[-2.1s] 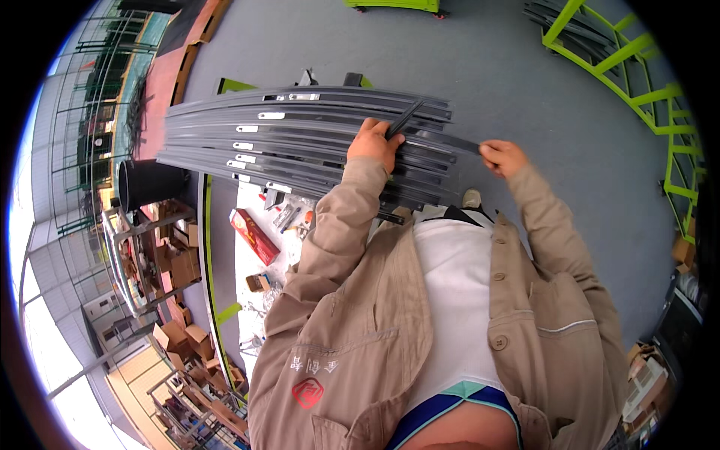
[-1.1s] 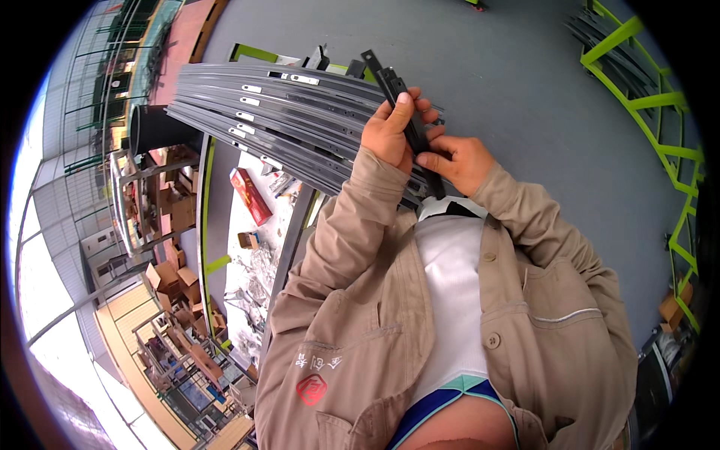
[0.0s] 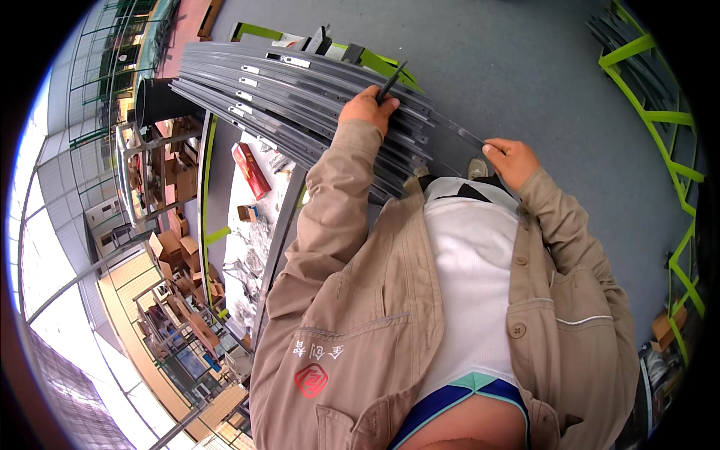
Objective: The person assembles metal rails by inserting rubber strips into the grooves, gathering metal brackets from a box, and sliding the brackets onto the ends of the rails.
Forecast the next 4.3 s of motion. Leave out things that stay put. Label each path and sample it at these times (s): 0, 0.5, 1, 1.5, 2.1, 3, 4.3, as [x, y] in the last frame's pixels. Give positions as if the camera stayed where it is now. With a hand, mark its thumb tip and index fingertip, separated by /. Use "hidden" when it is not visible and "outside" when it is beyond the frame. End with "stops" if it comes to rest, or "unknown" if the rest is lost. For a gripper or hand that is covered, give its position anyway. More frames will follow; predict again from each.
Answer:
bunch of short black strips: [388, 85] [390, 83] [402, 82] [501, 40] outside hidden hidden
short black strip: [464, 134] [427, 117] [423, 116] hidden hidden hidden hidden
left hand: [397, 101]/[384, 101] [396, 100]/[384, 99] [401, 100]/[388, 98] [496, 5]/[506, 10] outside unknown
right hand: [486, 147]/[485, 147] [439, 107]/[434, 104] [443, 121]/[443, 132] [535, 81]/[513, 86] unknown

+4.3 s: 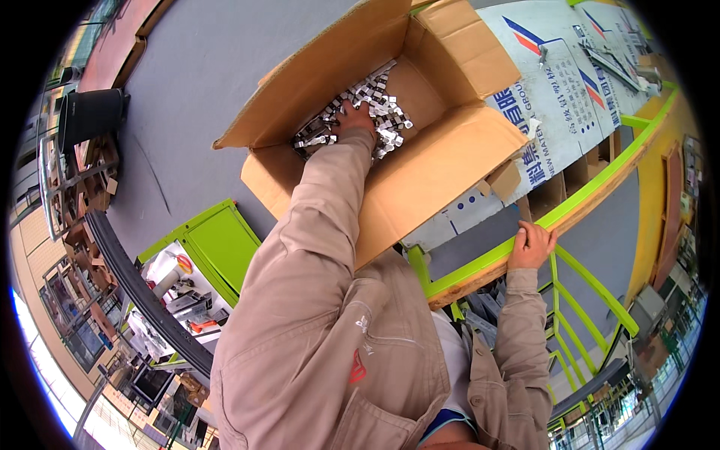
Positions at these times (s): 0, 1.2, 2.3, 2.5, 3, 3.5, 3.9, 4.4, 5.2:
handful of silver metal brackets: [356, 107] [321, 126] [280, 239] [296, 247] [335, 323] [353, 306] [356, 308] [360, 396] [329, 424]
left hand: [366, 125]/[364, 108] [346, 130]/[328, 118] [302, 239]/[259, 215] [289, 231]/[294, 214] [320, 310]/[330, 316] [338, 289]/[344, 289] [337, 306]/[341, 284] [338, 395]/[339, 387] [324, 424]/[320, 420]
right hand: [523, 230]/[522, 225] [456, 181]/[460, 147] [319, 214]/[297, 187] [340, 256]/[305, 248] [402, 137]/[373, 101] [396, 96]/[386, 82] [356, 224]/[349, 217] [361, 408]/[351, 400] [324, 428]/[322, 432]

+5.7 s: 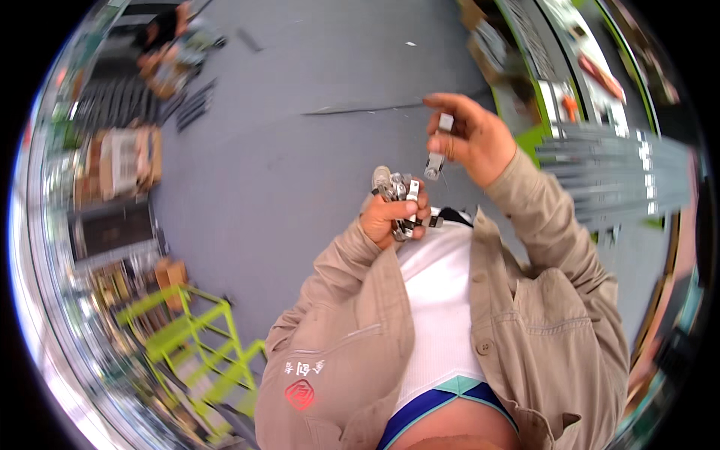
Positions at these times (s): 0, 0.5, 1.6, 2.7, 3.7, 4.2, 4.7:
handful of silver metal brackets: [401, 202] [471, 83] [599, 136] [609, 142] [600, 138] stops
single silver metal bracket: [439, 146] [472, 124] [497, 118] [518, 127] [520, 119] [529, 115] [503, 142]
left hand: [413, 203]/[421, 184] [476, 91]/[492, 89] [590, 138]/[594, 143] [599, 140]/[609, 149] stops
right hand: [432, 147]/[427, 104] [481, 119]/[477, 119] [515, 136]/[512, 137] [525, 128]/[519, 132] [527, 118]/[521, 131] [532, 111]/[532, 129] [513, 138]/[504, 151]

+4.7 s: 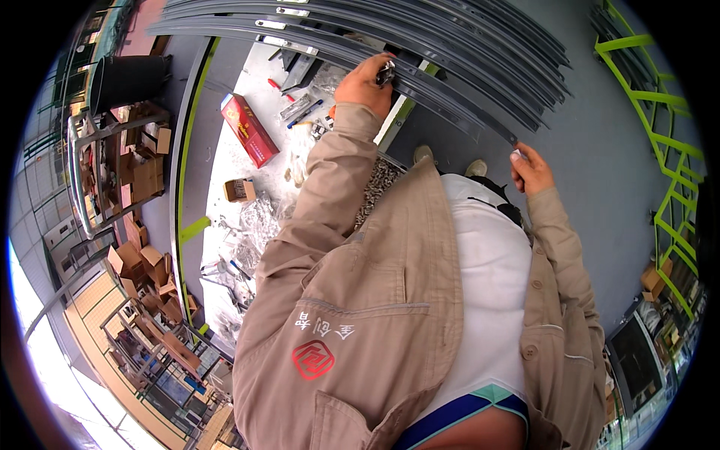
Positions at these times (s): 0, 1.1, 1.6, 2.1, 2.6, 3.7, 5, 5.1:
handful of silver metal brackets: [385, 74] [521, 204] [637, 139] hidden hidden hidden hidden hidden
single silver metal bracket: [518, 156] [580, 188] hidden hidden hidden hidden hidden hidden
left hand: [393, 79]/[390, 59] [530, 188]/[527, 190] [649, 146]/[646, 143] unknown
right hand: [513, 155]/[513, 145] [578, 190]/[575, 189] [634, 108]/[629, 105] unknown

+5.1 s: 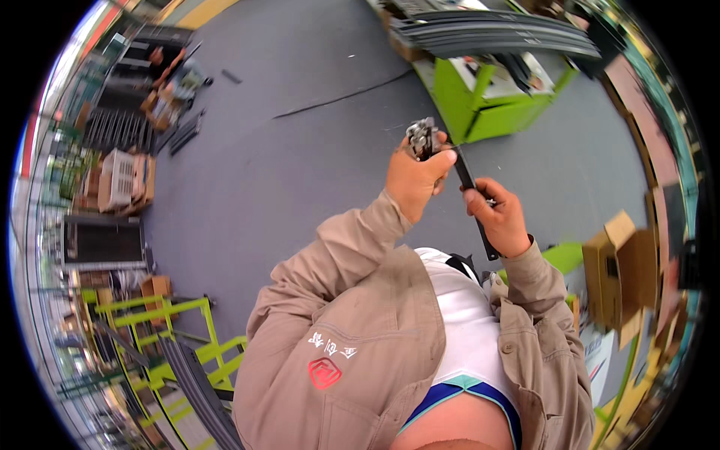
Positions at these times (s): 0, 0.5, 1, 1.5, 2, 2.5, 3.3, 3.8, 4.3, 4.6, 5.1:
handful of silver metal brackets: [423, 139] [314, 119] [302, 44] outside [445, 15] [443, 26] [443, 23] [439, 22] [440, 23] [439, 25] [497, 23]
short black strip: [474, 199] [375, 116] [352, 42] [382, 41] [386, 38] [386, 29] [394, 32] [383, 38] [381, 46] [381, 41] [377, 41]
long curved gray rail: hidden hidden [469, 22] [469, 22] [469, 22] [488, 11] [485, 7] [484, 3] [485, 4] [486, 6] [491, 27]
left hand: [451, 155]/[442, 139] [331, 116]/[324, 115] [314, 42]/[311, 43] outside [439, 18]/[450, 19] [432, 25]/[444, 27] [431, 22]/[446, 26] [429, 20]/[444, 25] [428, 19]/[442, 24] [431, 22]/[443, 26] [493, 24]/[500, 24]
right hand: [467, 193]/[465, 194] [410, 117]/[411, 122] [371, 45]/[372, 51] [379, 45]/[377, 51] [381, 37]/[377, 40] [377, 29]/[373, 30] [380, 31]/[380, 35] [369, 38]/[367, 39] [368, 46]/[365, 45] [370, 40]/[366, 41] [366, 37]/[366, 41]

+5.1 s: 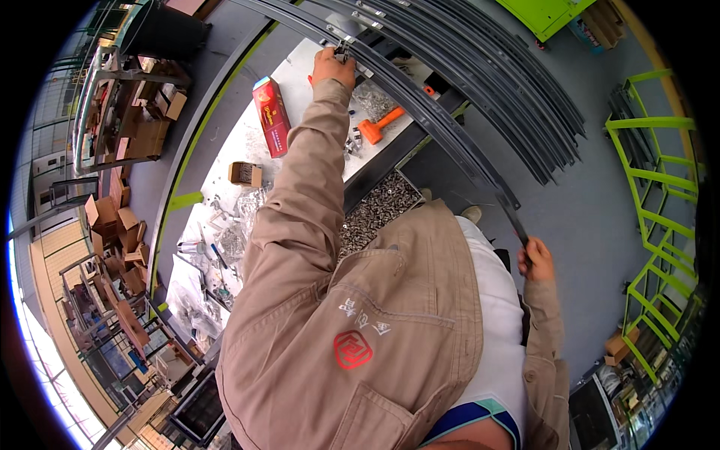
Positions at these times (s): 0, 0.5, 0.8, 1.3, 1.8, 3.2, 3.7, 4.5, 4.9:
handful of silver metal brackets: [341, 54] [368, 77] [362, 79] [423, 93] [413, 173] [450, 154] [434, 128] [434, 114] [434, 115]
single silver metal bracket: hidden hidden hidden hidden hidden [501, 222] [513, 207] [504, 196] [483, 169]
short black strip: [515, 223] [497, 192] [536, 201] [523, 151] [517, 138] [465, 160] [449, 125] [454, 116] [455, 117]
long curved gray rail: [354, 64] [376, 82] [378, 83] stops
long curved gray rail: [386, 69] [386, 69] [386, 69] [386, 69] [386, 69] [386, 69] [386, 69] [383, 69] [368, 58]
left hand: [353, 58]/[337, 51] [380, 82]/[367, 73] [381, 81]/[366, 73] [438, 78]/[435, 84] [418, 137]/[418, 143] [466, 157]/[471, 156] [450, 143]/[436, 121] [443, 136]/[431, 108] [447, 137]/[434, 110]
right hand: [531, 239]/[522, 238] [514, 200]/[507, 209] [549, 228]/[540, 233] [545, 159]/[538, 167] [528, 152]/[521, 154] [492, 220]/[484, 212] [519, 214]/[506, 215] [507, 200]/[497, 204] [490, 174]/[479, 171]

